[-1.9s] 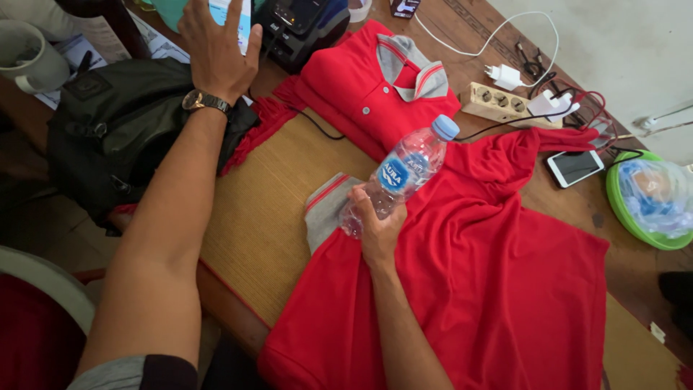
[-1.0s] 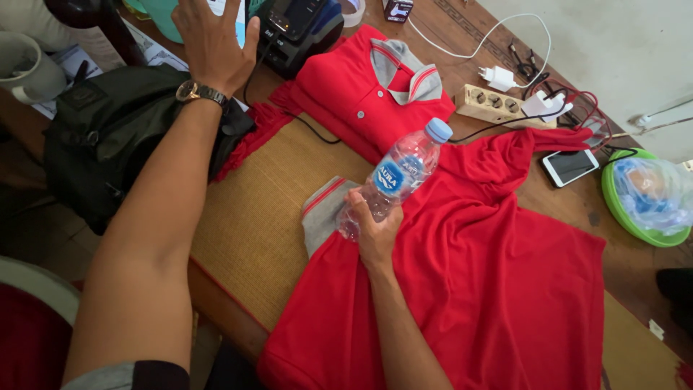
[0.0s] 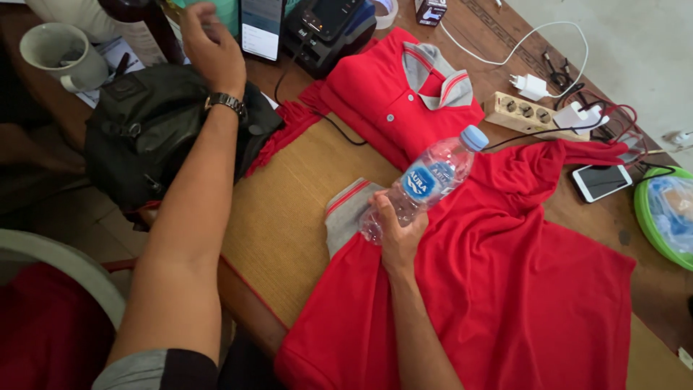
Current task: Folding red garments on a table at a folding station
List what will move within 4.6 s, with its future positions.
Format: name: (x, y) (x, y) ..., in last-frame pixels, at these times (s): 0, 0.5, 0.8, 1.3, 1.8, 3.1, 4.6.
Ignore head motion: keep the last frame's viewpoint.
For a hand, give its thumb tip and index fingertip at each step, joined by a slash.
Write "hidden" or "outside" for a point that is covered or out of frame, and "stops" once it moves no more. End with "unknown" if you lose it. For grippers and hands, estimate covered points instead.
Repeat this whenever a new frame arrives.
clear plastic water bottle with blue label: (422, 183) (421, 183) (422, 183) (421, 182) (420, 182) (278, 27) (260, 28)
left hand: (207, 27)/(213, 11) (244, 24)/(234, 21) (243, 23)/(237, 21) (245, 24)/outside (245, 27)/outside (322, 56)/outside (278, 260)/(283, 226)
right hand: (383, 195)/(388, 189) (383, 196)/(387, 187) (382, 195)/(388, 187) (382, 195)/(386, 187) (382, 195)/(386, 186) (369, 207)/(387, 179) (352, 202)/(354, 199)

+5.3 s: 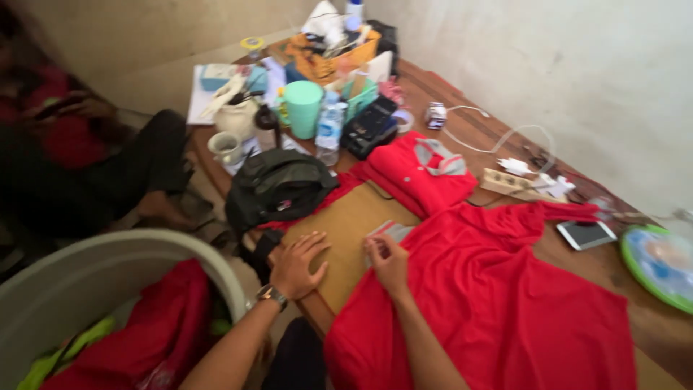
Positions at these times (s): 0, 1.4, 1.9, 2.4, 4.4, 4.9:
red long-sleeved polo shirt with grey collar: (487, 309) (487, 309) (453, 333) (462, 347) (467, 350) (455, 330)
left hand: (326, 264)/(331, 245) (327, 270)/(315, 270) (310, 262)/(296, 260) outside outside (396, 245)/(385, 232)
right hand: (366, 242)/(368, 240) outside outside outside outside (548, 259)/(556, 263)

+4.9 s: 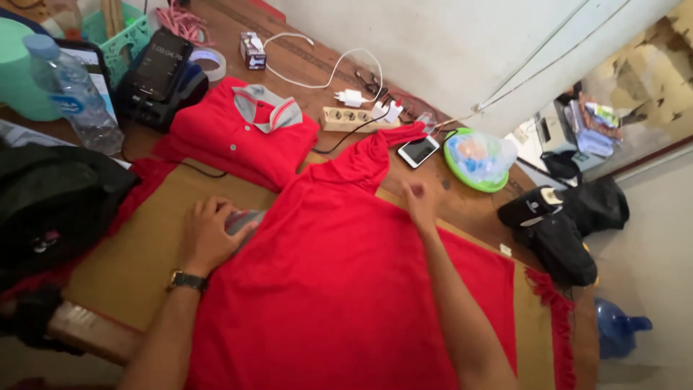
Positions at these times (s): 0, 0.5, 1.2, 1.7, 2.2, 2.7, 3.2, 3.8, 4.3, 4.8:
red long-sleeved polo shirt with grey collar: (341, 287) (341, 274) (345, 282) (362, 318) (379, 321) (358, 336) (353, 341) (357, 342) (356, 330) (360, 347)
left hand: (254, 227)/(237, 215) (230, 206)/(224, 210) (226, 206)/(219, 209) (266, 234)/(262, 232) (287, 192)/(281, 197) (276, 212)/(249, 227) (262, 206)/(255, 208) (263, 204)/(261, 214) (264, 198)/(261, 201) (262, 203)/(258, 215)
right hand: (401, 183)/(408, 184) (395, 127)/(391, 122) (491, 180)/(505, 140) (483, 277)/(482, 278) (503, 270)/(503, 262) (523, 321)/(522, 320) (373, 378)/(379, 364) outside unknown

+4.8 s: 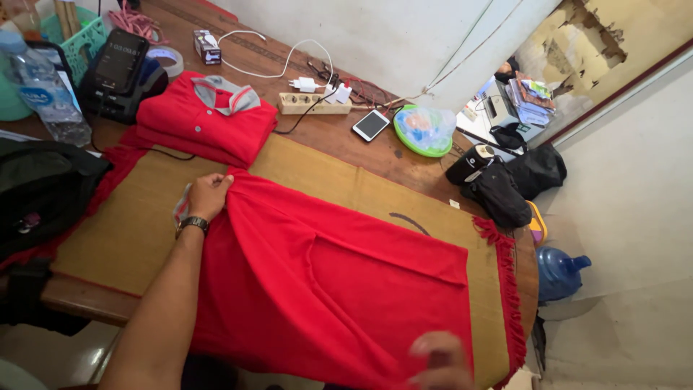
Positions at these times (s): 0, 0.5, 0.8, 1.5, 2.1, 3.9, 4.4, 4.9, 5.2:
red long-sleeved polo shirt with grey collar: (330, 282) (328, 282) (327, 282) (321, 281) (319, 283) (333, 283) (329, 247) (326, 247) (315, 245)
left hand: (231, 175)/(229, 188) (233, 175)/(232, 186) (234, 176)/(228, 180) (262, 212)/(251, 199) (241, 172)/(226, 167) (177, 304)/(186, 300) (211, 194)/(212, 201) (211, 210)/(213, 217) (210, 217)/(201, 213)
right hand: (420, 381)/(416, 368) (442, 288)/(456, 275) (459, 282)/(460, 287) (455, 270)/(453, 281) (460, 249)/(463, 244) unknown

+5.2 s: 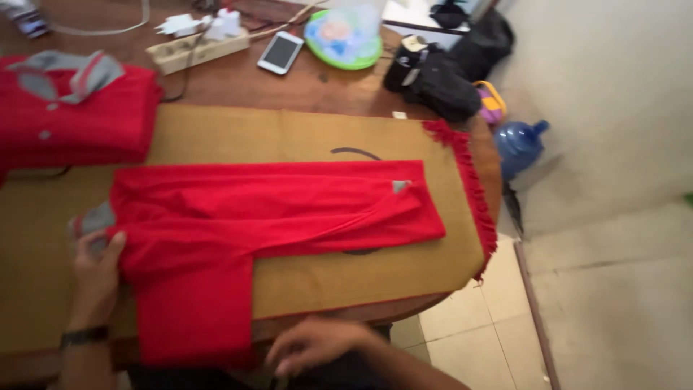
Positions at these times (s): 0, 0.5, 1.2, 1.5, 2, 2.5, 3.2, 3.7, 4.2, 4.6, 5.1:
red long-sleeved polo shirt with grey collar: (260, 214) (254, 215) (261, 246) (266, 227) (273, 222) (276, 223) (269, 231) (286, 232) (275, 220) (264, 222) (274, 218)
left hand: (118, 235)/(109, 233) (121, 235)/(114, 218) (83, 327)/(96, 320) (76, 272)/(83, 260) (107, 227)/(111, 220) (110, 232)/(129, 221) (119, 229)/(125, 225) (138, 235)/(122, 212) (161, 238)/(142, 217) (123, 241)/(110, 239) (113, 268)/(109, 264)
right hand: (285, 367)/(272, 361) (416, 191)/(430, 181) (450, 277)/(445, 276) (443, 226)/(441, 221) (432, 214)/(431, 212) (307, 360)/(303, 357) (307, 345)/(285, 315) (413, 177)/(389, 171) (383, 94)/(371, 98) (375, 122)/(364, 110) (402, 178)/(395, 164)

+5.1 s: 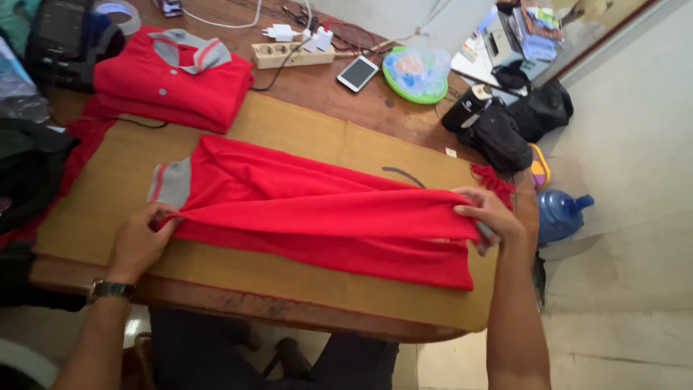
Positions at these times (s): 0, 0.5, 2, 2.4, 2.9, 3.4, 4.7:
red long-sleeved polo shirt with grey collar: (325, 214) (328, 214) (322, 216) (319, 217) (305, 214) (270, 211) (287, 226)
left hand: (179, 219)/(176, 214) (202, 205)/(211, 196) (148, 235)/(160, 229) (148, 223)/(151, 211) (303, 207)/(316, 196) (299, 198)/(288, 180) (268, 200)/(261, 186)
right hand: (450, 210)/(445, 196) (453, 230)/(448, 218) (467, 248)/(472, 250) (471, 251)/(474, 257) (426, 200)/(433, 182) (339, 247)/(334, 235) (330, 237)/(339, 218)

